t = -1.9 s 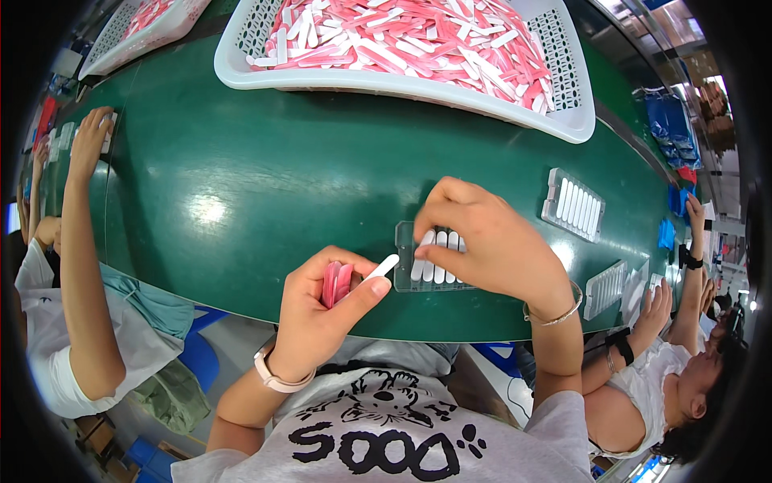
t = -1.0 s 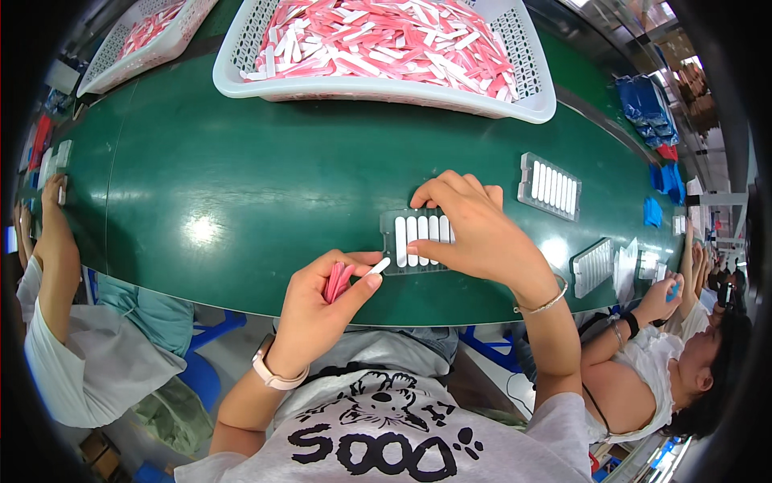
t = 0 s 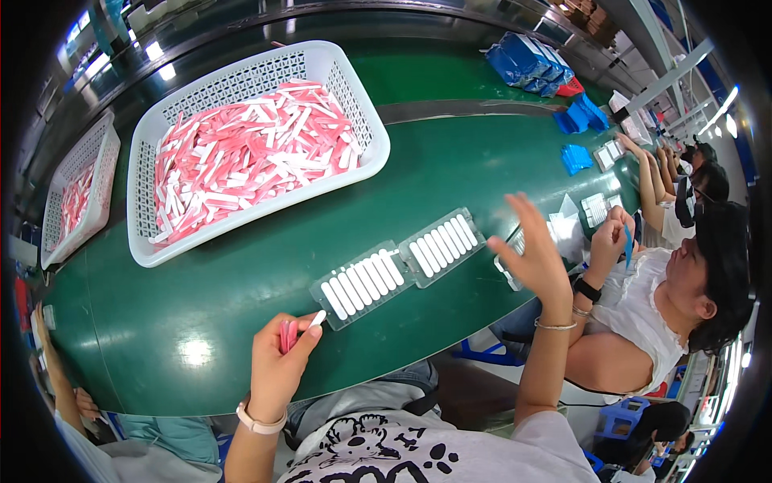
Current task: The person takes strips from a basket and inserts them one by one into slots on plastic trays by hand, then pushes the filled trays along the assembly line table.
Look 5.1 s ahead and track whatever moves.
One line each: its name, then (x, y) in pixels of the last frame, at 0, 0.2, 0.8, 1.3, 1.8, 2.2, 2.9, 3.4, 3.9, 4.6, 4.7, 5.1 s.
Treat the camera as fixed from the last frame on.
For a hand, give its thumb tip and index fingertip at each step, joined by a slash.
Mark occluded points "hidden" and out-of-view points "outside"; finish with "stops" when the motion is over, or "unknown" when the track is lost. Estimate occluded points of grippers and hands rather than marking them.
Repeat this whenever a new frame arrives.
clear slotted plastic tray: (514, 258) (520, 254) (443, 320) (390, 303) stops
bunch of pink and white strips: (289, 334) (316, 309) (324, 326) (331, 348) (384, 384) (358, 380) (361, 361) (390, 362) (387, 359) (364, 354) (367, 358) (394, 356)
pink and white strip: hidden hidden hidden hidden (391, 306) (414, 302) (420, 284) stops
left hand: (315, 328)/(311, 335) (343, 302)/(342, 307) (323, 283)/(337, 296) (336, 315)/(336, 341) (401, 355)/(421, 359) (364, 342)/(361, 378) (359, 321)/(401, 329) (390, 321)/(417, 343) (380, 319)/(402, 342) (377, 342)/(374, 343) (380, 348)/(377, 345) (404, 355)/(398, 357)
right hand: (492, 241)/(507, 201) (506, 236)/(533, 218) (430, 339)/(450, 283) (379, 324)/(372, 298) (408, 292)/(402, 285) (439, 313)/(439, 308) (419, 314)/(430, 291) (416, 345)/(410, 314) (401, 350)/(400, 331) (429, 331)/(425, 312) (430, 327)/(425, 308) (413, 352)/(408, 333)

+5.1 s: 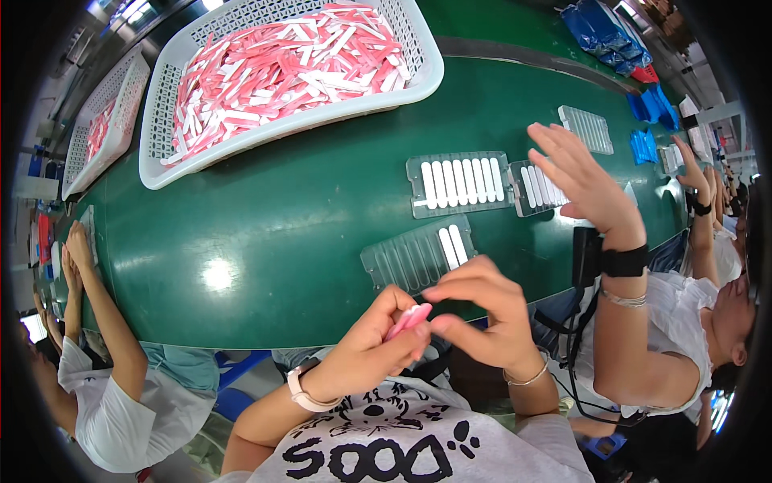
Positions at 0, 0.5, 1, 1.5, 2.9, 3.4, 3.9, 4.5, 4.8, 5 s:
bunch of pink and white strips: (408, 322) (396, 321) (392, 314) (405, 320) (378, 320) (383, 324) (369, 321) (367, 309) (362, 304) (355, 317)
pink and white strip: hidden (432, 304) (438, 293) (436, 258) (431, 254) stops
pink and white strip: hidden hidden hidden hidden hidden (409, 320) (418, 265) (406, 259) stops
pink and white strip: hidden hidden hidden hidden hidden hidden hidden (396, 304) (397, 284) (405, 268)
left hand: (419, 324)/(412, 324) (408, 314)/(419, 320) (403, 310)/(417, 327) (412, 319)/(421, 327) (396, 321)/(386, 327) (405, 322)/(390, 334) (375, 305)/(387, 313) (382, 304)/(384, 311) (373, 293)/(387, 305) (345, 284)/(381, 307)
right hand: (430, 322)/(429, 299) (441, 293)/(441, 276) (466, 283)/(465, 273) (441, 246)/(453, 215) (428, 251)/(431, 221) (424, 332)/(416, 316) (429, 256)/(434, 249) (410, 302)/(403, 293) (408, 297)/(408, 277) (413, 297)/(415, 276)

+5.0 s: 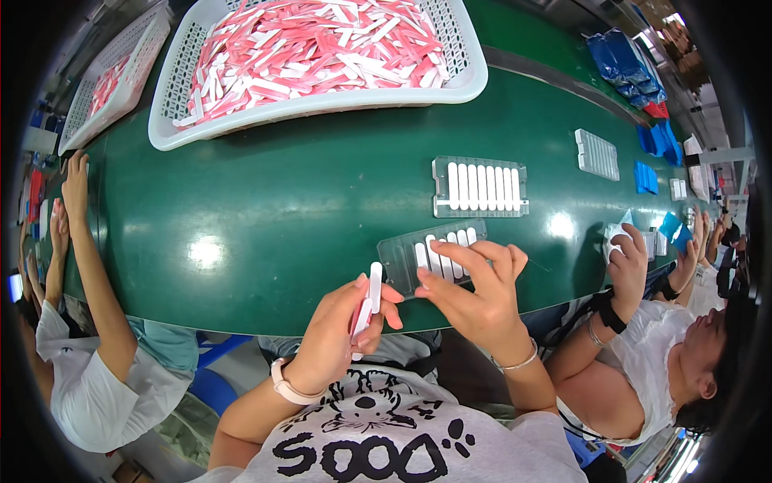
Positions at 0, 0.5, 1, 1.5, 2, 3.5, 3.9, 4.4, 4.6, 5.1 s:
clear slotted plastic tray: (480, 187) (480, 187) (480, 187) (480, 187) (480, 187) (480, 187) (480, 187) (480, 187) (477, 188) (515, 232)
bunch of pink and white strips: (365, 308) (365, 312) (373, 321) (366, 311) (356, 304) hidden hidden (410, 335) (384, 349) (350, 345)
pink and white strip: hidden hidden (402, 311) (413, 299) (414, 270) (412, 264) stops
left hand: (359, 273)/(392, 301) (389, 305)/(388, 312) (400, 312)/(406, 316) (383, 296)/(393, 310) (357, 288)/(368, 291) (373, 324)/(395, 274) (401, 322)/(431, 270) (407, 334)/(430, 298) (391, 352)/(410, 315) (363, 354)/(369, 300)
right hand: (425, 294)/(431, 273) (426, 295)/(428, 273) (422, 310)/(427, 291) (433, 297)/(432, 287) (421, 308)/(425, 290) (435, 302)/(438, 266) (445, 299)/(452, 262) (466, 256)/(481, 200) (460, 212)/(466, 165) (512, 244)/(509, 220)

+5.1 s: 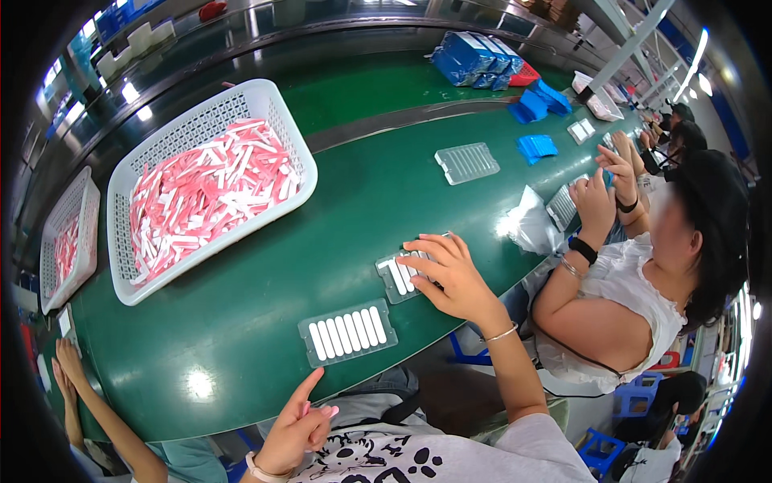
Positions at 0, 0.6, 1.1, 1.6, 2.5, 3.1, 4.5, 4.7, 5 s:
clear slotted plastic tray: (413, 270) (427, 291) (451, 219) stops
clear slotted plastic tray: (467, 163) (467, 163) (460, 159) (343, 267) (286, 345) stops
bunch of pink and white strips: (320, 412) (324, 386) (345, 347) (274, 376) (292, 401) (286, 382) (303, 408) (301, 398) (306, 394)
pink and white strip: hidden hidden hidden hidden (302, 367) (303, 359) (305, 338) stops
left hand: (330, 414)/(323, 373) (327, 385)/(308, 336) (349, 343)/(352, 317) (270, 353)/(278, 358) (298, 373)/(316, 389) (282, 369)/(300, 375) (277, 367)/(327, 366) (288, 375)/(324, 411) (296, 374)/(331, 400)
right hand: (417, 281)/(404, 263) (410, 328)/(404, 281) (480, 172)/(464, 146) (392, 279)/(361, 231) (316, 357)/(314, 354) (329, 352)/(325, 344) (309, 388)/(298, 379) (305, 374)/(293, 367) (317, 364)/(310, 361)

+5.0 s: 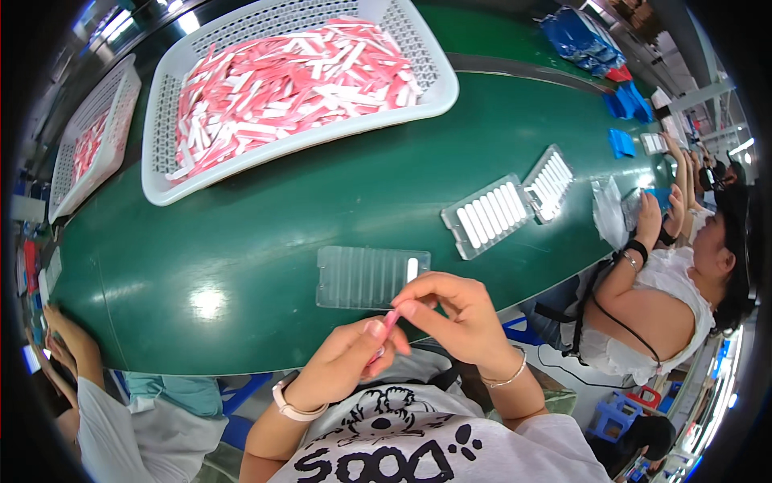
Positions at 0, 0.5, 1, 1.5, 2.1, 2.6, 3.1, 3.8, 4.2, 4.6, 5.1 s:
bunch of pink and white strips: (380, 341) (365, 310) (331, 331) (344, 357) (357, 320) (345, 321) (347, 321) (337, 320) (350, 330) (355, 347) (350, 329)
pink and white strip: (391, 319) (384, 297) (399, 284) (398, 277) stops
pink and white strip: hidden hidden hidden hidden (384, 314) (386, 282) (380, 278) stops
pink and white strip: hidden hidden hidden hidden hidden hidden hidden (404, 259) (392, 274) (386, 280) (386, 280)
left hand: (377, 316)/(404, 351) (360, 308)/(384, 326) (325, 299)/(328, 342) (350, 314)/(349, 355) (356, 322)/(367, 340) (347, 320)/(351, 332) (346, 318)/(348, 328) (336, 319)/(355, 334) (351, 325)/(365, 334) (369, 337)/(382, 328) (337, 325)/(364, 340)
right hand: (404, 306)/(395, 301) (402, 288)/(395, 281) (407, 322)/(409, 311) (375, 327)/(373, 306) (398, 310)/(388, 296) (391, 272)/(398, 261) (386, 279)/(396, 251) (410, 279)/(413, 266) (395, 314)/(396, 292) (375, 334)/(372, 308) (380, 325)/(374, 314)

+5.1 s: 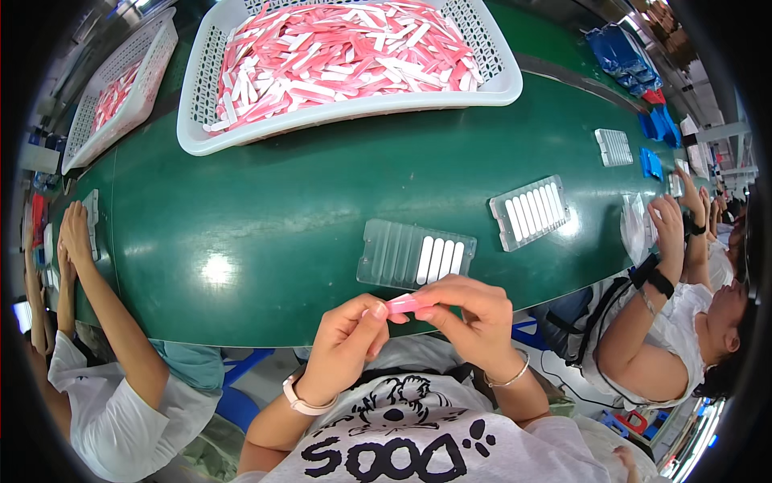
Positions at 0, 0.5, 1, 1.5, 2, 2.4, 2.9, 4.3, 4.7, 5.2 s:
bunch of pink and white strips: (387, 309) (363, 299) (374, 304) (362, 335) (365, 318) (368, 304) (351, 293) (355, 304) (324, 300) (341, 311)
pink and white strip: (409, 303) (413, 260) (407, 257) stops
pink and white strip: hidden (368, 295) (384, 293) (407, 255) (410, 255) (398, 257) stops
left hand: (376, 304)/(399, 322) (362, 304)/(376, 315) (377, 303)/(391, 324) (366, 289)/(388, 323) (372, 262)/(383, 295) (321, 216)/(344, 248) (301, 218)/(318, 251) (374, 300)/(391, 282) (364, 300)/(333, 267) (377, 318)/(369, 289)
right hand: (423, 308)/(418, 295) (412, 250)/(430, 229) (410, 291)/(405, 266) (413, 248)/(422, 236) (416, 244)/(421, 205) (390, 306)/(401, 299) (391, 298)/(397, 298) (429, 281)/(432, 274) (395, 295)/(403, 275) (383, 328)/(376, 321)

